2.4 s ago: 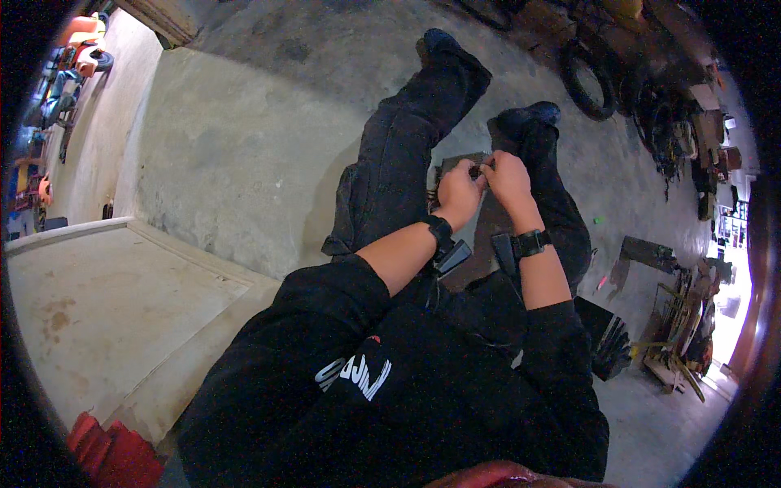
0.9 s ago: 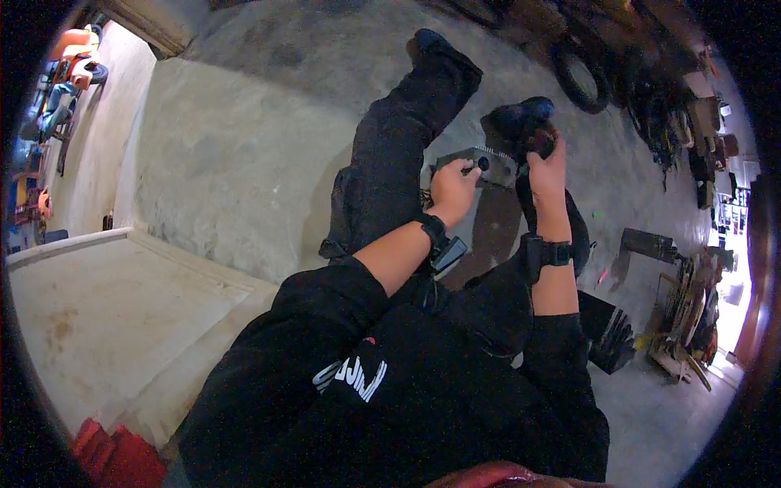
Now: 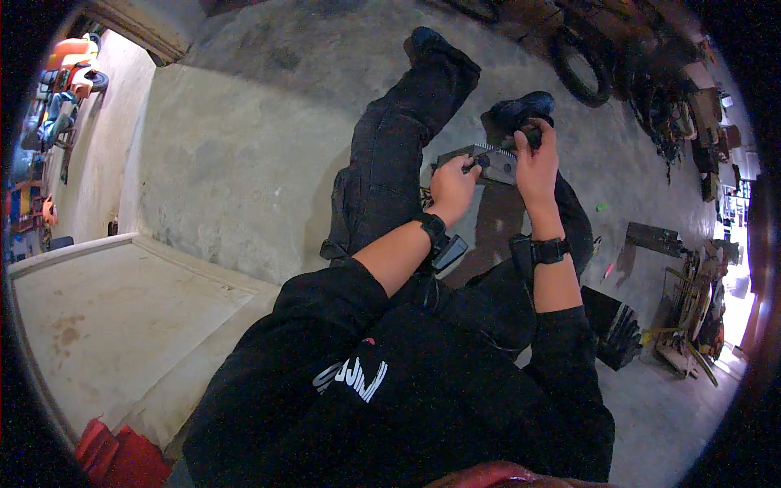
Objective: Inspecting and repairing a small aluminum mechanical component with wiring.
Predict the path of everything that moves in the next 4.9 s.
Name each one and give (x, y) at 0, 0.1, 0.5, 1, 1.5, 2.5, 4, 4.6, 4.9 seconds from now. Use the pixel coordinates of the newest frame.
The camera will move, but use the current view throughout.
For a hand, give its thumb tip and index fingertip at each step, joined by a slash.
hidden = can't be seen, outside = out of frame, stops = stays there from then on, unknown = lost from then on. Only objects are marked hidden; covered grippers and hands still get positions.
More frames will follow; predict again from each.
green-handled screwdriver: (526, 138) (527, 139) (527, 139) (518, 142) (505, 146) (499, 148) (491, 152) (478, 153) (479, 155)
right hand: (518, 133)/(533, 122) (519, 134)/(533, 123) (519, 134)/(532, 123) (516, 141)/(522, 124) (503, 148)/(514, 129) (496, 149)/(514, 141) (491, 142)/(504, 143) (486, 137)/(502, 127) (477, 147)/(500, 143)

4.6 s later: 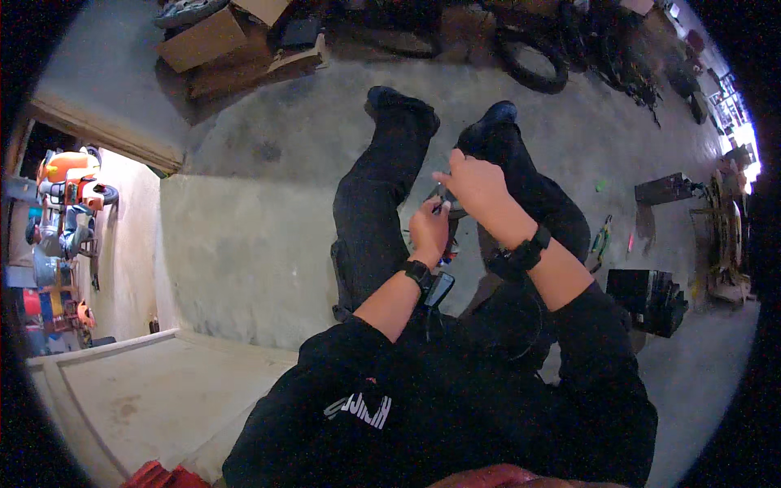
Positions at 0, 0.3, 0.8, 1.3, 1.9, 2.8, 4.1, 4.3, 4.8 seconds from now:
finned aluminum controller box with wires: (447, 200) (452, 205) (448, 195) (457, 193) (445, 200) (432, 206) (439, 200) (434, 200) (440, 191)
green-handled screwdriver: (443, 190) (445, 191) (450, 179) (466, 178) (448, 191) (439, 193) (453, 177) (448, 178) (471, 186)
left hand: (445, 203)/(437, 199) (453, 206)/(445, 202) (451, 204)/(444, 199) (449, 200)/(442, 197) (447, 203)/(443, 201) (436, 202)/(430, 196) (428, 212)/(423, 205) (424, 212)/(416, 203) (422, 200)/(417, 194)
right hand: (445, 173)/(457, 159) (441, 185)/(461, 173) (451, 183)/(445, 160) (461, 175)/(472, 163) (448, 178)/(462, 169) (443, 182)/(454, 176) (472, 170)/(464, 179) (471, 169)/(462, 175) (488, 178)/(482, 183)

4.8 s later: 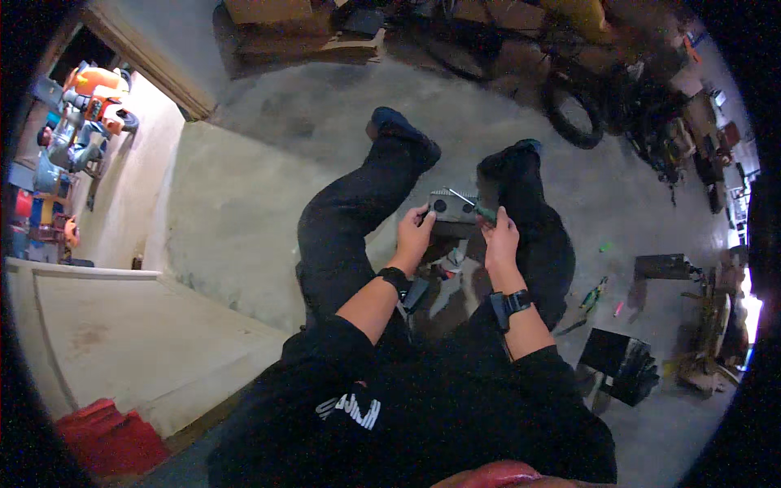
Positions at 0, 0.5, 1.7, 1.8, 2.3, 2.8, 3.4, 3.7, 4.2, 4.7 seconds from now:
finned aluminum controller box with wires: (451, 209) (467, 216) (448, 237) (452, 240) (449, 238) (441, 241) (446, 236) (464, 217) (458, 208) (463, 213)
green-handled screwdriver: (482, 211) (493, 223) hidden hidden hidden hidden hidden (548, 212) hidden hidden
left hand: (433, 212)/(429, 205) (445, 221)/(437, 210) (454, 227)/(448, 216) (451, 228)/(447, 216) (446, 227)/(442, 216) (444, 227)/(438, 227) (442, 223)/(437, 214) (447, 223)/(440, 214) (437, 213)/(433, 205) (440, 220)/(431, 212)
right hand: (500, 208)/(494, 211) (495, 218)/(501, 217) (464, 215)/(466, 196) (460, 224)/(463, 207) (446, 203)/(458, 198) (447, 213)/(448, 198) (452, 193)/(465, 184) (563, 196)/(558, 206) (486, 270)/(484, 265) (507, 268)/(506, 264)

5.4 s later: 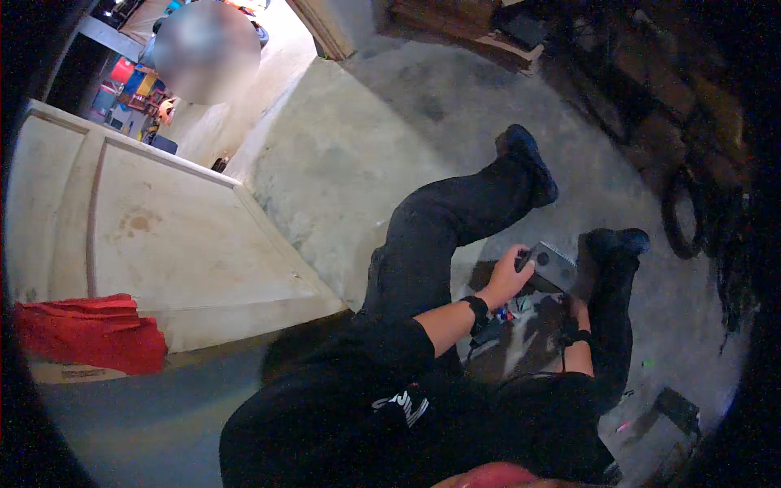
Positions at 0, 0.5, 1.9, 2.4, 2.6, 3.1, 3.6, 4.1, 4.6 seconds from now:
finned aluminum controller box with wires: (552, 266) (552, 269) (527, 266) (527, 287) (531, 286) (522, 273) (532, 289) (549, 293) (549, 293)
green-handled screwdriver: hidden hidden (520, 317) (519, 337) (521, 333) (500, 320) (520, 333) (546, 355) (531, 368)
left hand: (532, 263)/(525, 249) (533, 269)/(535, 242) (518, 244)/(523, 240) (514, 263)/(518, 253) (520, 264)/(523, 251) (520, 257)/(523, 246) (518, 264)/(517, 253) (540, 273)/(537, 261) (539, 275)/(542, 262)
right hand: (567, 307)/(569, 303) (588, 297)/(587, 300) (556, 284)/(546, 287) (550, 299)/(539, 304) (553, 294)/(543, 297) (538, 282)/(530, 290) (547, 294)/(537, 299) (578, 328)/(575, 324) (568, 338)/(572, 332)

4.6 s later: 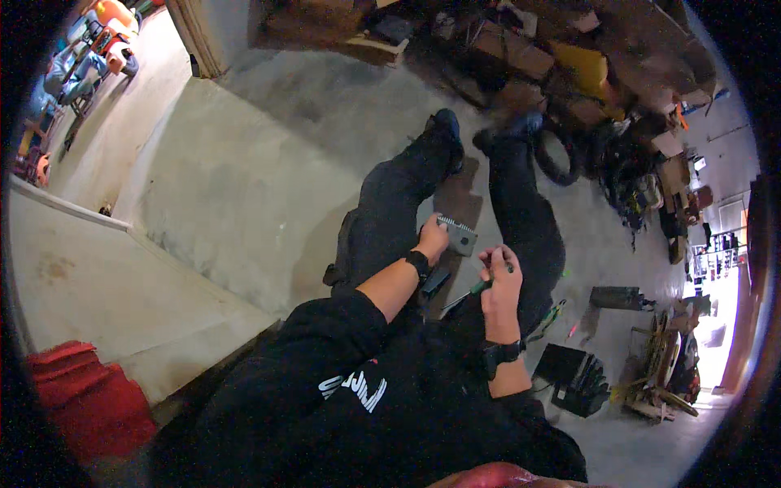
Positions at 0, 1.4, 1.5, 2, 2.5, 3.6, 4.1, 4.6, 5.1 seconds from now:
finned aluminum controller box with wires: (456, 235) (441, 220) (441, 220) (442, 222) (443, 221) (440, 223) (444, 225) (456, 230) (454, 230)
green-handled screwdriver: (478, 287) (461, 252) (462, 253) (462, 257) (464, 261) (453, 256) (464, 215) (486, 198) (481, 198)
right hand: (496, 249)/(496, 245) (448, 206)/(450, 205) (448, 206)/(450, 205) (444, 212)/(448, 211) (444, 211)/(446, 210) (440, 215)/(442, 214) (458, 207)/(465, 193) (493, 190)/(504, 180) (484, 190)/(491, 181)

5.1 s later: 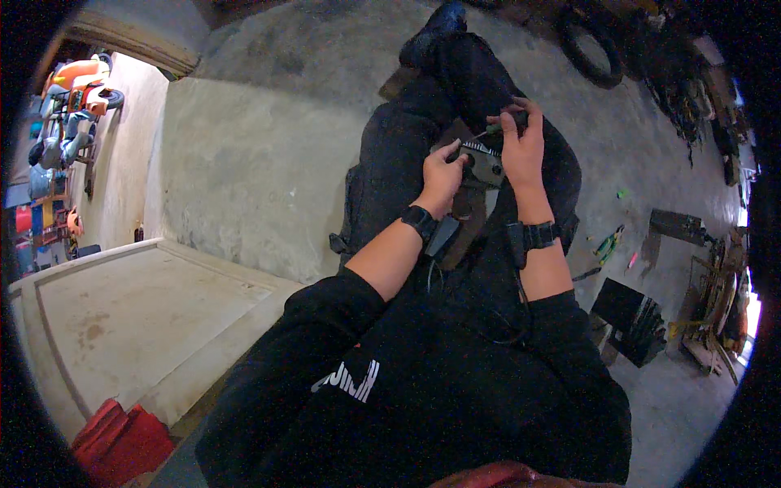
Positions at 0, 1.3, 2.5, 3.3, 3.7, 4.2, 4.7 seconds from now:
finned aluminum controller box with wires: (481, 165) (473, 159) (474, 159) (471, 159) (468, 158) (466, 158) (449, 156)
green-handled screwdriver: (504, 124) (482, 125) (486, 120) (476, 122) (475, 123) (473, 129) (456, 129)
right hand: (506, 114)/(514, 100) (484, 124)/(492, 94) (487, 116)/(495, 93) (478, 118)/(486, 92) (473, 120)/(473, 98) (471, 123)/(469, 101) (455, 127)/(455, 109)

